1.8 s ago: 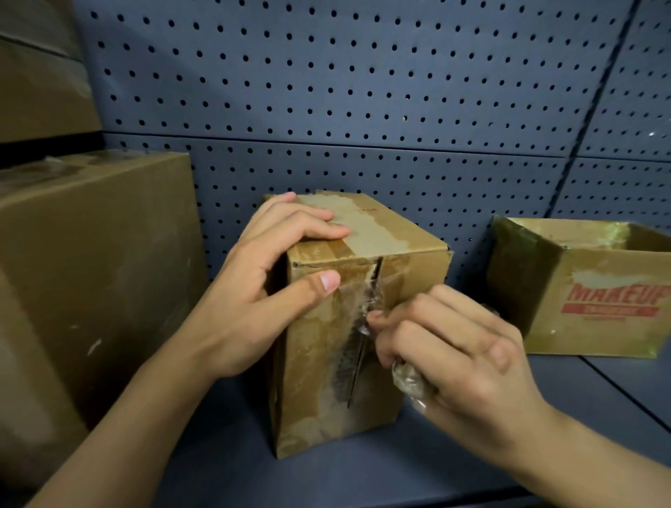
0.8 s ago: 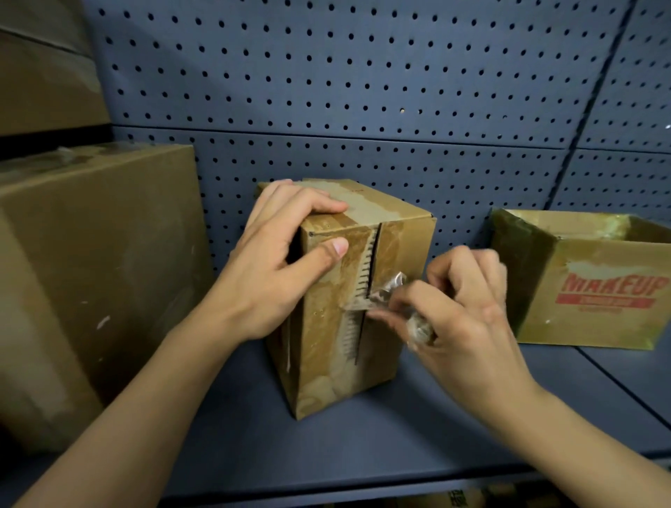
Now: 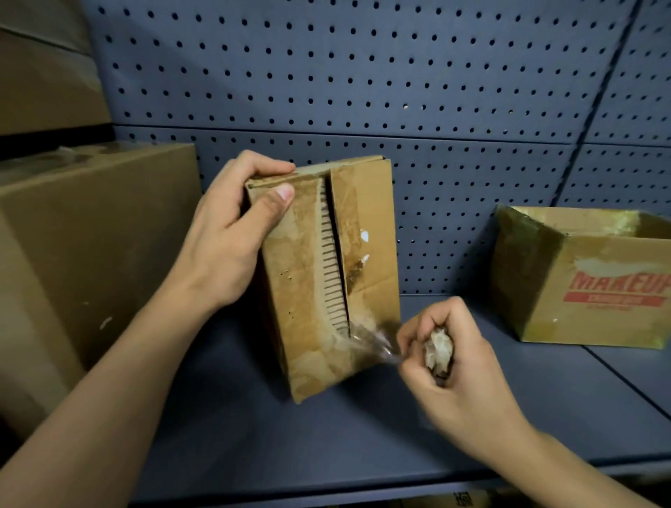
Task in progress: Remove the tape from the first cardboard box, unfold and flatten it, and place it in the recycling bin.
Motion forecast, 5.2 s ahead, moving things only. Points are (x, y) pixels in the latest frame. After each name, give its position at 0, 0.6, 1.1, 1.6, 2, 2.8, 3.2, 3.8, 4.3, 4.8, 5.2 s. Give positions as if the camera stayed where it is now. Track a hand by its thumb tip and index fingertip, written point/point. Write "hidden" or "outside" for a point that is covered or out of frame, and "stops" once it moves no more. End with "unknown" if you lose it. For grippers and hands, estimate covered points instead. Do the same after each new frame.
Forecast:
small cardboard box with red MAKEUP print: (329, 272) (325, 265) (334, 280) (309, 297) (311, 297) (309, 294) (307, 292) (326, 291) stops
crumpled strip of clear tape with paper scraps: (428, 351) (409, 350) (438, 231) (393, 219) (407, 218) (465, 237) (462, 243) (571, 186) (550, 207) (549, 215) (546, 211)
left hand: (287, 181)/(293, 174) (275, 173)/(279, 167) (241, 199)/(250, 199) (334, 230)/(339, 194) (338, 234)/(342, 199) (341, 234)/(341, 197) (338, 225)/(333, 199) (366, 217)/(351, 213) (367, 218)/(353, 214) (365, 220)/(351, 215) (361, 224)/(350, 215)
right hand: (402, 363)/(419, 347) (388, 333)/(380, 300) (409, 233)/(392, 224) (369, 213)/(364, 222) (403, 221)/(408, 222) (479, 177)/(486, 185) (465, 228)/(462, 215) (545, 153)/(549, 152) (562, 204)/(580, 201) (549, 215)/(574, 190) (547, 203)/(554, 207)

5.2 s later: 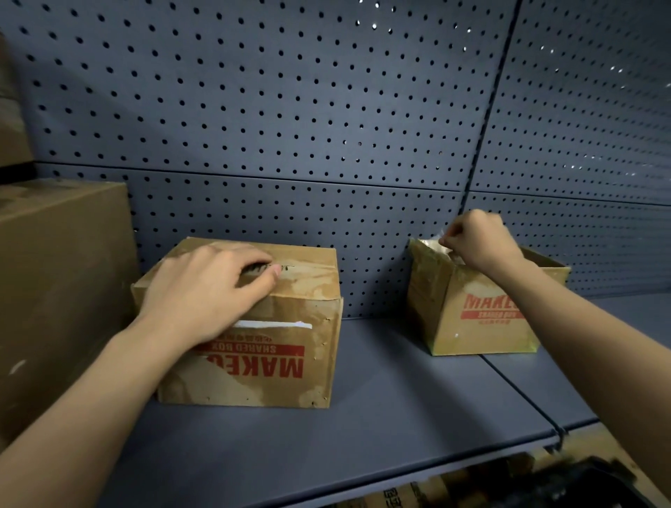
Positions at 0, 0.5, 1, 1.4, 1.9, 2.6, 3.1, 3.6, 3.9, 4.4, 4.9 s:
small cardboard box with red MAKEUP print: (250, 323) (250, 324) (250, 322) (281, 307) (292, 321) (292, 329) (298, 312) (292, 302) stops
crumpled strip of clear tape with paper scraps: (438, 246) (458, 250) stops
left hand: (282, 262)/(277, 252) (275, 268)/(253, 277) (278, 280)/(264, 261) (223, 307)/(209, 280) (197, 307)/(226, 302) (259, 277)/(216, 252) (224, 224)/(207, 257) (194, 221)/(187, 265) (175, 223)/(182, 258) (178, 226)/(195, 243) (188, 262)/(207, 254)
right hand: (443, 238)/(448, 242) (330, 233)/(333, 224) (284, 230)/(288, 238) (332, 195)/(312, 175) (354, 228)/(330, 228) (326, 252)/(294, 254) (353, 225)/(346, 242) (368, 224)/(368, 227) (405, 228)/(384, 231) (403, 222)/(384, 208) (359, 320)/(388, 243)

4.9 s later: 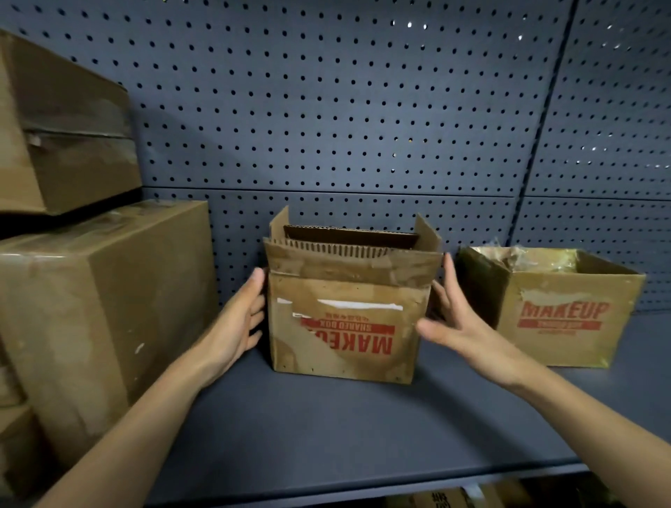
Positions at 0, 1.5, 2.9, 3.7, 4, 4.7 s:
small cardboard box with red MAKEUP print: (348, 304) (338, 358) (339, 365) (350, 376) (347, 368) (361, 396)
left hand: (263, 267)/(273, 260) (309, 403)/(271, 291) (317, 387)/(216, 315) (280, 417)/(250, 324) (228, 416)/(263, 339) (332, 451)/(334, 398)
right hand: (414, 321)/(440, 250) (388, 395)/(371, 306) (386, 375)/(432, 312) (414, 388)/(427, 324) (464, 399)/(434, 333) (467, 398)/(442, 369)

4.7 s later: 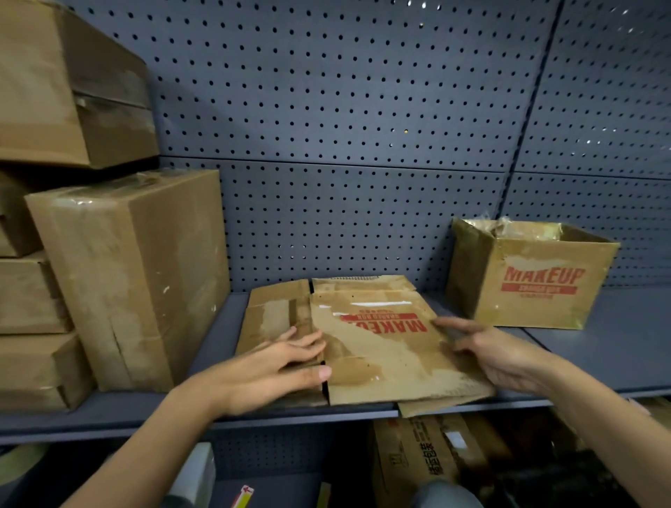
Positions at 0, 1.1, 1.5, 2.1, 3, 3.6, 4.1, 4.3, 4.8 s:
small cardboard box with red MAKEUP print: (356, 340) (335, 351) (338, 345) (338, 331) outside outside outside outside outside
left hand: (330, 373)/(332, 341) (315, 348)/(319, 325) (294, 326)/(261, 307) (292, 318)/(247, 280) (557, 314)/(516, 252) outside outside outside outside
right hand: (450, 346)/(429, 324) (356, 336)/(356, 313) (394, 319)/(412, 305) (389, 306)/(409, 290) outside outside outside outside outside

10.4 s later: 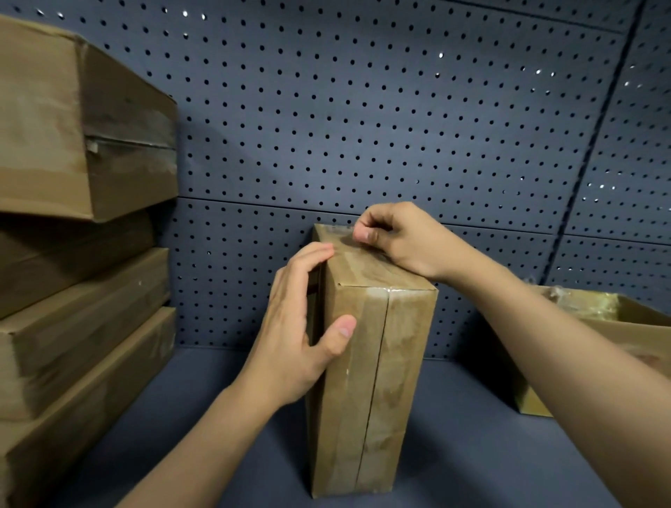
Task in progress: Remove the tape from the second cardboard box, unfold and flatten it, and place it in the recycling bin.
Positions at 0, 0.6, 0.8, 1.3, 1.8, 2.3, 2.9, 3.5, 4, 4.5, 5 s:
tall narrow plain cardboard box: (367, 361) (369, 365) (369, 367) stops
strip of clear packing tape: (372, 267) (375, 253) (374, 246) (380, 259) (384, 272) (398, 267) (419, 288) (392, 342) (375, 394) (397, 383) (397, 388)
left hand: (354, 307)/(331, 248) (354, 306)/(341, 242) (358, 303)/(349, 253) (354, 279)/(348, 255) (352, 280)/(346, 254) (349, 278)/(344, 256) (357, 279)/(346, 257) (357, 279)/(350, 261) (357, 280)/(348, 259) (349, 279)/(342, 258) (352, 279)/(342, 254)
right hand: (354, 231)/(356, 244) (374, 209)/(372, 219) (380, 203)/(374, 214) (366, 210)/(365, 169) (365, 263)/(378, 265) (396, 231)/(407, 246) (397, 281)/(425, 300) (383, 357)/(407, 384) (366, 461)/(379, 469) (398, 417)/(419, 405) (375, 379)/(418, 383)

